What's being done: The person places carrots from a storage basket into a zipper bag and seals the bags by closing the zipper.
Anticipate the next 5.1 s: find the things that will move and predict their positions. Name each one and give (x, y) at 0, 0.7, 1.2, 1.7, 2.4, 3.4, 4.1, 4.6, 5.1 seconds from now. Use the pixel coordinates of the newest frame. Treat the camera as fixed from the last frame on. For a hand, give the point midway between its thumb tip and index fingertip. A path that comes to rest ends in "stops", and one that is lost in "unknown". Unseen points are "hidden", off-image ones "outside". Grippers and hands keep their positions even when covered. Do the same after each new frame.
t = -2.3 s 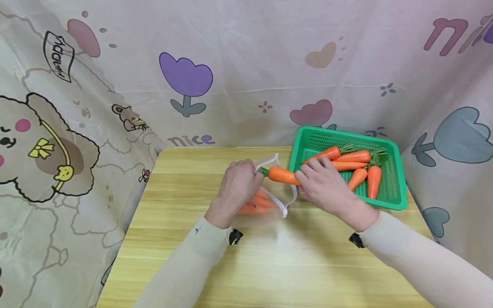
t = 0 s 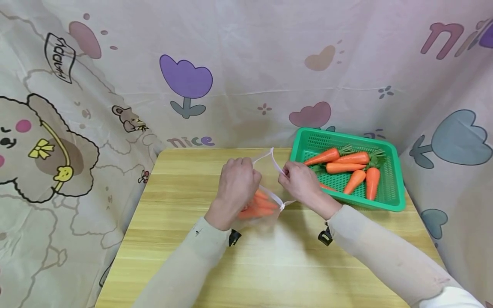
orange carrot with green top: (325, 157) (325, 157) (325, 157) (325, 157) (319, 157) (324, 155) (328, 152) (322, 151) (308, 161)
right hand: (280, 176) (298, 171) (333, 152) (337, 152) (330, 153) (336, 159) (345, 159) (346, 159) (331, 170)

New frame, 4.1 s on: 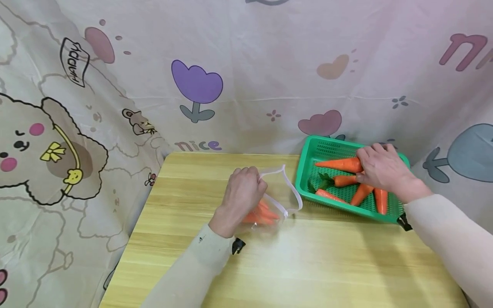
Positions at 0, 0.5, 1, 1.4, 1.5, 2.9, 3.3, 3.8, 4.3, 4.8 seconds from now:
clear zipper bag: (270, 199) (270, 199) (270, 199) (269, 203) (268, 203) (265, 199) (271, 193) (280, 194) (280, 200) (280, 200)
orange carrot with green top: (341, 164) (337, 167) (325, 180) (298, 189) (289, 187) (260, 199) (268, 206) hidden hidden hidden
left hand: (253, 185) (251, 184) (251, 183) (253, 183) (254, 184) (248, 176) (259, 186) (247, 177) (265, 179) (267, 182)
right hand: (357, 169) (359, 171) (343, 183) (312, 192) (301, 188) (297, 203) (287, 180) (302, 173) (301, 188) (306, 191)

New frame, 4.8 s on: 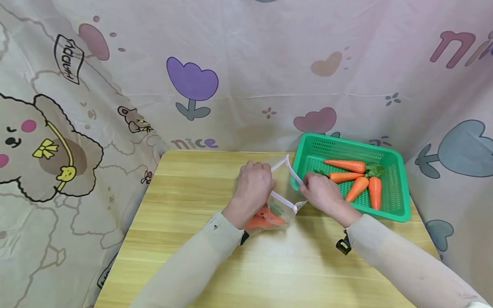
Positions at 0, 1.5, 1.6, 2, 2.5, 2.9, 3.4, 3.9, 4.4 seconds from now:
orange carrot with green top: (344, 177) (344, 177) (344, 177) (344, 177) (337, 173) (332, 169) (332, 170) (333, 167) (328, 164)
left hand: (262, 179) (250, 181) stops
right hand: (300, 187) (354, 169) (354, 170) (352, 180) unknown

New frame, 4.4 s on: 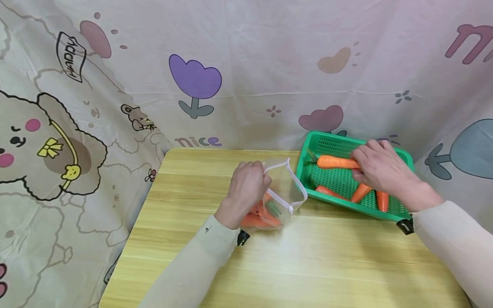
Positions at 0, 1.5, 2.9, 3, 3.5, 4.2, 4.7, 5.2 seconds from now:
orange carrot with green top: (338, 163) (270, 194) (262, 200) stops
left hand: (257, 178) (264, 175) (248, 172) (249, 173) (249, 173) stops
right hand: (355, 166) (274, 183) (292, 186) (292, 187) (292, 187) (316, 175) (357, 162) (371, 159)

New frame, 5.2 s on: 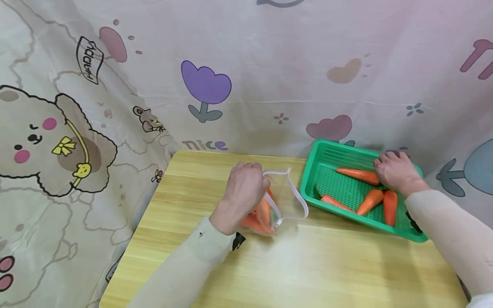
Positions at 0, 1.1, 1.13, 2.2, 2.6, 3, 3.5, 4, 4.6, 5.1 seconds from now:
orange carrot with green top: (360, 175) (355, 174) (356, 174) (361, 178) (360, 174) (348, 173) (328, 201) (294, 198) (272, 188) (266, 193)
right hand: (379, 171) (373, 178) (373, 178) (377, 182) (376, 180) (368, 181) (353, 199) (307, 197) (273, 191) (272, 198)

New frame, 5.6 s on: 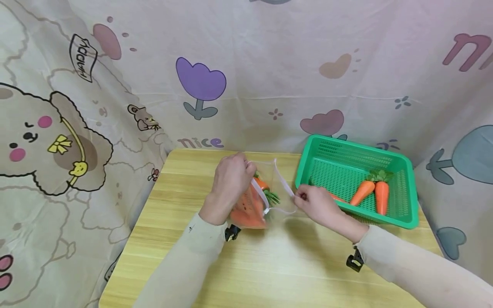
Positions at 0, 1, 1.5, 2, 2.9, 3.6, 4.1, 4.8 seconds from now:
clear zipper bag: (261, 197) (266, 199) (262, 206) (267, 206) (269, 203) stops
orange carrot with green top: (363, 192) (363, 192) (363, 192) (363, 192) (363, 192) (362, 193) (349, 174) (342, 165)
left hand: (241, 171) (246, 183) (242, 186) (253, 181) stops
right hand: (291, 200) (285, 184) (277, 186) (293, 196) (352, 172) (366, 184) (361, 176) (354, 169)

